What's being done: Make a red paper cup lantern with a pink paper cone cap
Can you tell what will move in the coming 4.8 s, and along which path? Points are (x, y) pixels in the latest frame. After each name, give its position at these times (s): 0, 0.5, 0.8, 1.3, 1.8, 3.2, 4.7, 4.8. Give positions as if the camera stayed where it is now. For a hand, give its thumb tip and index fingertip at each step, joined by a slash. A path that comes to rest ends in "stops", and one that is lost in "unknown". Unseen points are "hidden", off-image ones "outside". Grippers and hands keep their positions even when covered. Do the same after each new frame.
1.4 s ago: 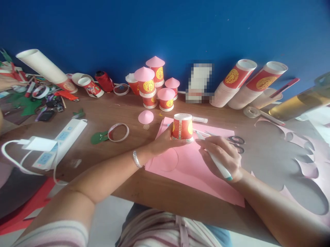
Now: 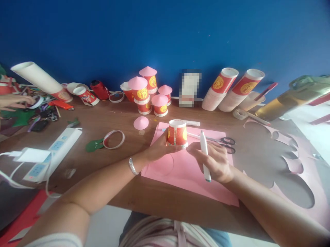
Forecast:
white marker with green end: (205, 156) (206, 110) (197, 103) (195, 104) (196, 102) (201, 161) stops
right hand: (198, 152)/(188, 148) (206, 112)/(198, 110) (199, 107)/(193, 104) (197, 107)/(191, 104) (198, 105)/(191, 102) (192, 151)/(187, 151) stops

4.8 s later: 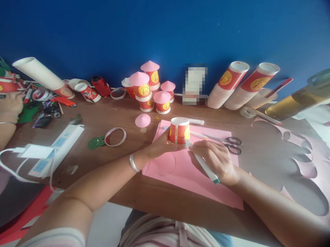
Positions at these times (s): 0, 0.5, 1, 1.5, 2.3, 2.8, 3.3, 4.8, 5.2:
left hand: (187, 146)/(186, 135) (188, 147)/(187, 138) (187, 146)/(186, 137) (186, 147)/(187, 137) (189, 147)/(188, 139) (187, 147)/(187, 140) (186, 147)/(186, 138) (183, 143)/(186, 129) (186, 145)/(187, 135)
right hand: (194, 152)/(188, 150) (195, 150)/(190, 151) (193, 152)/(189, 153) (194, 153)/(189, 152) (197, 154)/(187, 154) (194, 153)/(189, 155) (193, 154)/(189, 157) (190, 154)/(188, 154) (192, 155)/(187, 152)

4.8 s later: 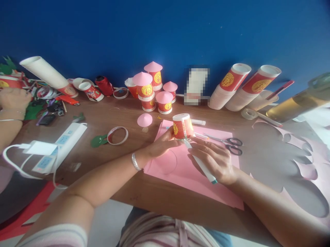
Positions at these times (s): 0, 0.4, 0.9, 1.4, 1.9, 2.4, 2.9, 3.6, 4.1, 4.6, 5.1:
left hand: (185, 142)/(187, 129) (188, 144)/(188, 135) (186, 145)/(187, 137) (188, 145)/(190, 138) (189, 145)/(190, 139) (189, 145)/(190, 139) (188, 145)/(188, 137) (189, 145)/(189, 140) stops

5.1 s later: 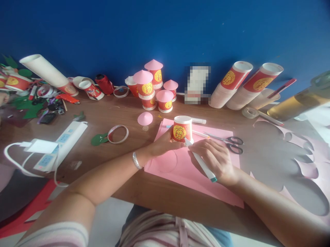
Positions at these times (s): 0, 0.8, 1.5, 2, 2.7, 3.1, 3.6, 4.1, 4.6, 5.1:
left hand: (190, 145)/(190, 137) (190, 145)/(189, 138) (189, 144)/(189, 136) (188, 144)/(188, 132) (185, 141)/(186, 127) (186, 142)/(186, 127) (186, 142)/(187, 129) (189, 143)/(189, 131) (190, 143)/(190, 134) (190, 144)/(190, 134)
right hand: (194, 152)/(189, 151) (197, 153)/(188, 152) (196, 153)/(188, 153) (192, 157)/(188, 157) (192, 152)/(187, 151) (192, 153)/(188, 150) (198, 151)/(190, 148) (198, 150)/(191, 147) (198, 151)/(191, 147) (201, 151)/(190, 147)

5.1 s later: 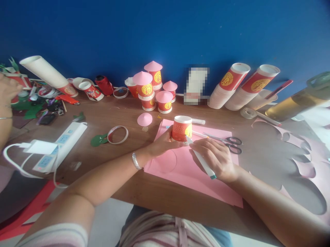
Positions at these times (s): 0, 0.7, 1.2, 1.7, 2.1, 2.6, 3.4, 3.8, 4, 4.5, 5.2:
right hand: (200, 151)/(189, 147) (198, 150)/(189, 145) (195, 152)/(188, 148) (199, 152)/(188, 148) (199, 153)/(188, 150) (199, 152)/(190, 149) (192, 153)/(188, 150) (198, 151)/(191, 147) stops

